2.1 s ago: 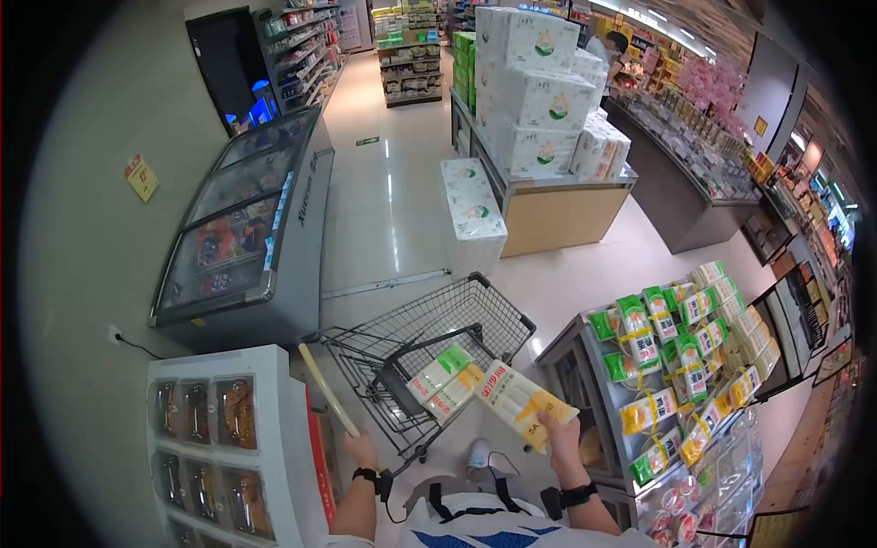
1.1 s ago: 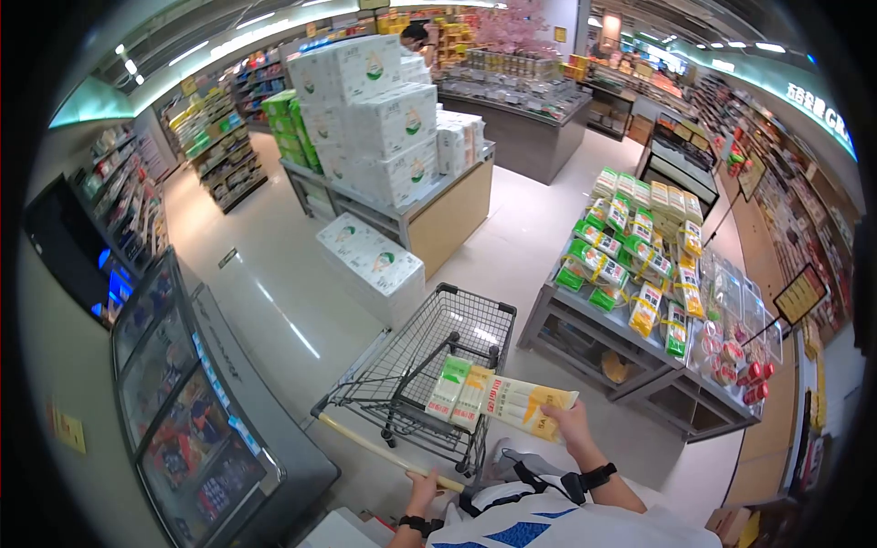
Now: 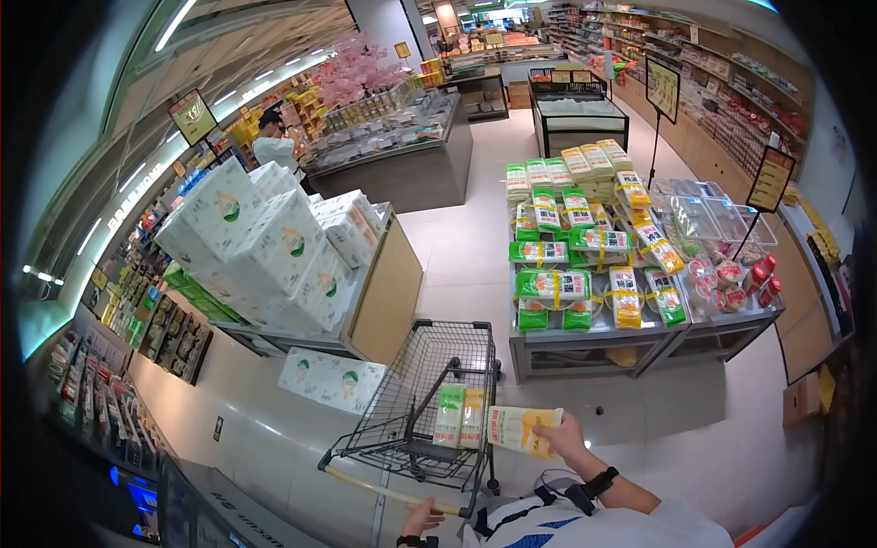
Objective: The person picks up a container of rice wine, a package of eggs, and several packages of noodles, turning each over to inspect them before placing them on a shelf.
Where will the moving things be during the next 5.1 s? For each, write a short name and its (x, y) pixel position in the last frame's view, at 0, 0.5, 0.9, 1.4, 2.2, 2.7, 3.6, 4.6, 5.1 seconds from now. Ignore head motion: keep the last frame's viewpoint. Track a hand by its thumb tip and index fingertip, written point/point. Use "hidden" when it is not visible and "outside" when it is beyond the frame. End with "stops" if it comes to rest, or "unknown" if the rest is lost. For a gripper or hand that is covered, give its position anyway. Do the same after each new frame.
wire shopping cart: (428, 408) (412, 361) (419, 330) (435, 289) (437, 238) (452, 229) stops
yellow noodle package: (525, 430) (481, 377) (472, 340) (494, 285) (478, 229) (429, 197) (446, 149) (452, 139) (454, 132)
left hand: (433, 500)/(434, 505) (400, 444)/(386, 442) (391, 400)/(384, 394) (415, 357)/(402, 340) (416, 288)/(409, 286) (423, 201)/(431, 204) (453, 154)/(443, 148) (445, 143)/(443, 135) (434, 141)/(443, 142)
right hand: (535, 430)/(539, 420) (487, 380)/(498, 372) (485, 347)/(497, 341) (506, 287)/(516, 285) (486, 225)/(500, 227) (429, 197)/(440, 198) (443, 170)/(453, 166) (452, 136)/(460, 136) (453, 128)/(462, 130)

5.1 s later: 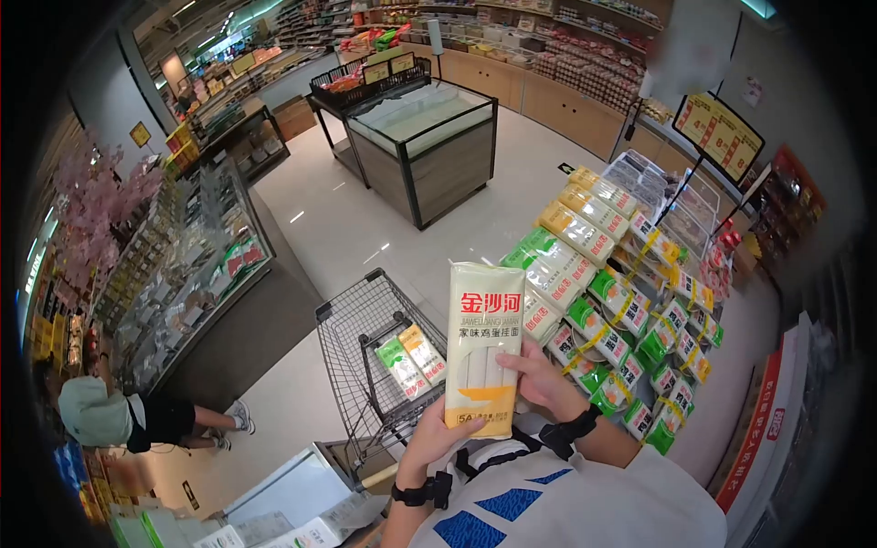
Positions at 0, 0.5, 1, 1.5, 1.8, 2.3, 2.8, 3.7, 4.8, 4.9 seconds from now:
wire shopping cart: (381, 359) (390, 351) (391, 337) (382, 343) (380, 346) (372, 336) (370, 299) (370, 244) (353, 234) (354, 231)
yellow noodle package: (484, 349) (545, 248) (579, 231) stops
left hand: (483, 422)/(477, 394) (442, 395)/(425, 374) (429, 387)/(405, 379) (396, 408)/(375, 407) (386, 430)/(368, 432) (376, 414)/(364, 415) (329, 368)/(324, 357) (370, 293)/(358, 301) (296, 227)/(286, 229) (293, 223)/(285, 226)
right hand: (500, 356)/(494, 332) (544, 249)/(541, 240) (583, 228)/(574, 228) (540, 241)/(537, 246) (460, 305)/(458, 305) (448, 357)/(452, 353) (420, 335)/(417, 325) (435, 276)/(436, 272) (363, 196)/(366, 194) (369, 204)/(369, 198)

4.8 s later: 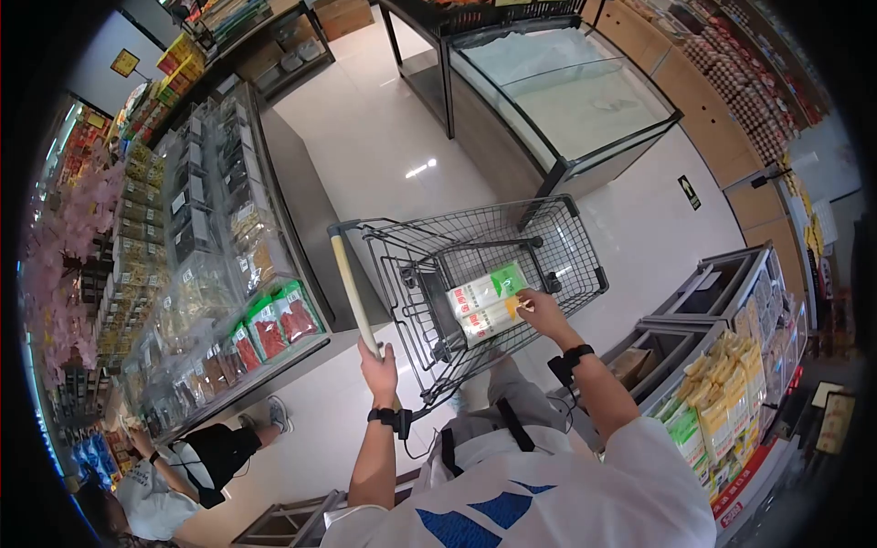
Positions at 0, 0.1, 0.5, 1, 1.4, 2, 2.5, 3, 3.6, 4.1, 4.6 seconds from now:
wire shopping cart: (459, 290) (461, 290) (460, 288) (464, 285) (450, 280) (460, 261) stops
green noodle package: (486, 288) (486, 288) (484, 296) (482, 289) (492, 294) (581, 389) (581, 455) (600, 535) outside outside outside
left hand: (389, 346)/(367, 336) (382, 337)/(365, 334) (376, 314)/(360, 317) (373, 318)/(359, 321) (374, 324)/(358, 325) (527, 483)/(537, 449) (599, 527)/(601, 530) outside outside outside outside
right hand: (518, 312)/(519, 295) (511, 292)/(509, 274) (493, 277)/(479, 256) (491, 286)/(487, 280) (498, 301)/(494, 287) (585, 478)/(595, 441) outside outside unknown

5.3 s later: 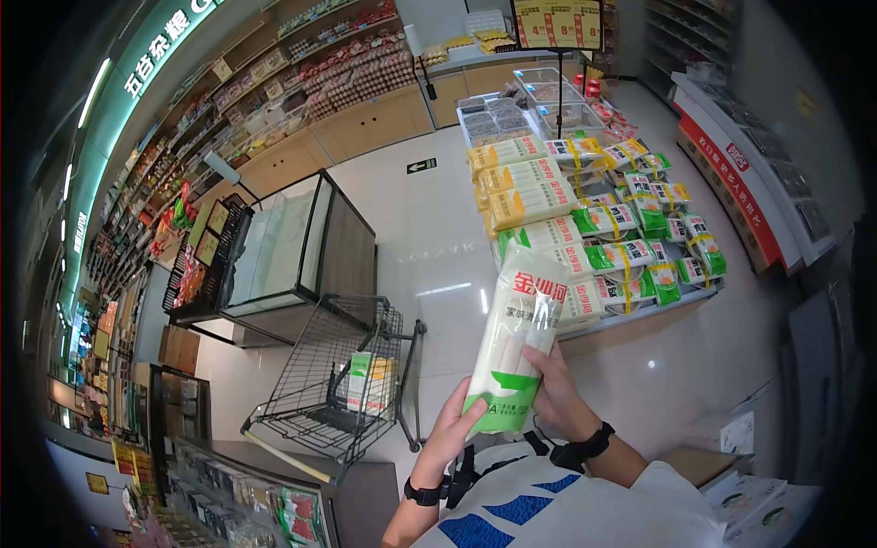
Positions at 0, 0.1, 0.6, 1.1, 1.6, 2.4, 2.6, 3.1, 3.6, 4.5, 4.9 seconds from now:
wire shopping cart: (336, 388) (336, 388) (336, 388) (336, 388) (336, 388) (342, 392) (354, 397) (348, 393) (347, 400) (335, 396) (324, 384)
green noodle package: (518, 338) (496, 337) (465, 324) (539, 243) stops
green noodle package: (358, 381) (358, 381) (358, 381) (358, 381) (358, 381) (358, 381) (358, 381) (352, 384) (365, 383) (290, 355) (268, 302)
left hand: (489, 401)/(485, 375) (485, 398)/(478, 369) (404, 355)/(410, 346) (316, 350)/(325, 351) (301, 346)/(308, 347) (278, 442)/(265, 447) (288, 447)/(291, 454) (288, 448)/(291, 455) (291, 449)/(293, 456) (282, 434)/(276, 442) (272, 334)/(279, 325)
right hand: (530, 344)/(527, 323) (503, 349)/(513, 318) (465, 321)/(468, 310) (532, 243)/(533, 243) (534, 233)/(543, 256) (345, 309)/(348, 303) (328, 321)/(330, 316) (340, 369)/(335, 369) (354, 371)/(350, 375) (293, 355)/(294, 348) (272, 313)/(274, 297)

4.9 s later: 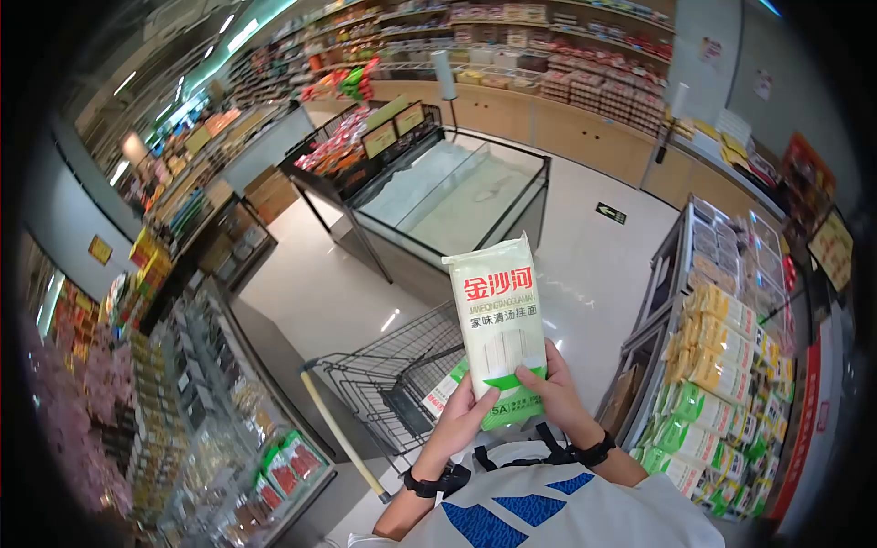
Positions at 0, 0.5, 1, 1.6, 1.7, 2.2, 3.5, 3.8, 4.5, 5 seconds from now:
wire shopping cart: (400, 386) (400, 386) (400, 386) (400, 386) (400, 386) (400, 386) (400, 386) (400, 386) (420, 395) (427, 391)
green noodle package: (500, 332) (613, 343) (638, 357) (656, 377) (652, 382) (678, 407) (693, 442) stops
left hand: (489, 387)/(494, 369) (623, 377)/(641, 392) (653, 377)/(659, 383) (655, 395)/(645, 393) (650, 396)/(641, 395) (611, 420)/(609, 396) (524, 450)/(507, 430) (458, 456)/(440, 440) (348, 436)/(324, 427) (345, 423)/(344, 427)
right hand: (516, 369)/(521, 340) (647, 444)/(654, 398) (689, 420)/(690, 370) (686, 384)/(666, 365) (680, 387)/(661, 368) (699, 407)/(695, 403) (665, 435)/(661, 451) (633, 413)/(633, 415) (506, 378)/(510, 373) (457, 367)/(455, 357)

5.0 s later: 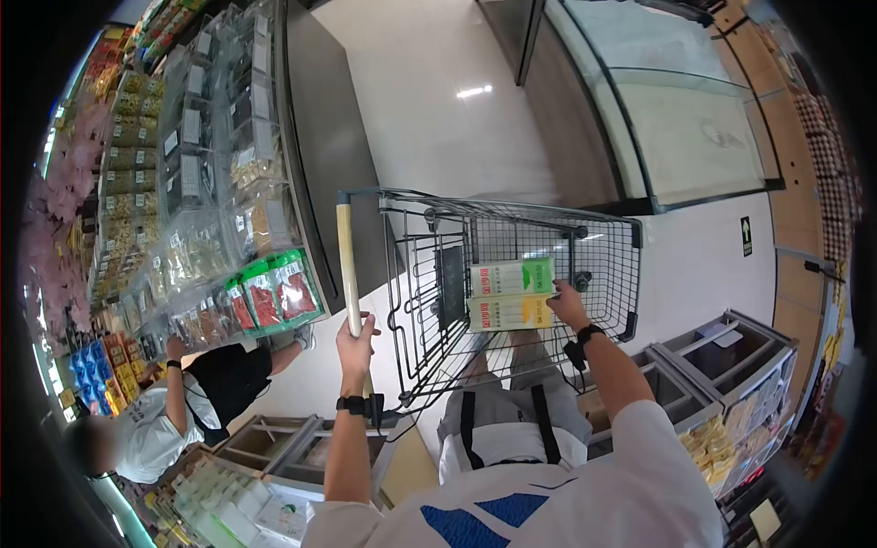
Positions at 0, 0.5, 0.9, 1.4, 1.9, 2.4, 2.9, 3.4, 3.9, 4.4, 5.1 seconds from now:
wire shopping cart: (493, 295) (475, 257) (476, 257) (472, 271) (489, 309) (480, 328) stops
green noodle package: (511, 278) (509, 272) (508, 277) (502, 279) (512, 396) (544, 501) (570, 533) outside outside outside outside
green noodle package: hidden hidden hidden hidden hidden hidden (585, 526) outside outside outside outside
left hand: (373, 318)/(368, 314) (368, 304)/(368, 309) (367, 307)/(367, 310) (368, 314)/(367, 315) (365, 322)/(352, 313) (488, 438)/(487, 400) (566, 528)/(580, 513) outside outside outside outside
right hand: (547, 300)/(552, 282) (515, 281)/(511, 253) (520, 284)/(514, 260) (520, 300)/(526, 278) (505, 438)/(534, 412) (523, 535)/(550, 505) outside/(579, 537) outside outside outside outside

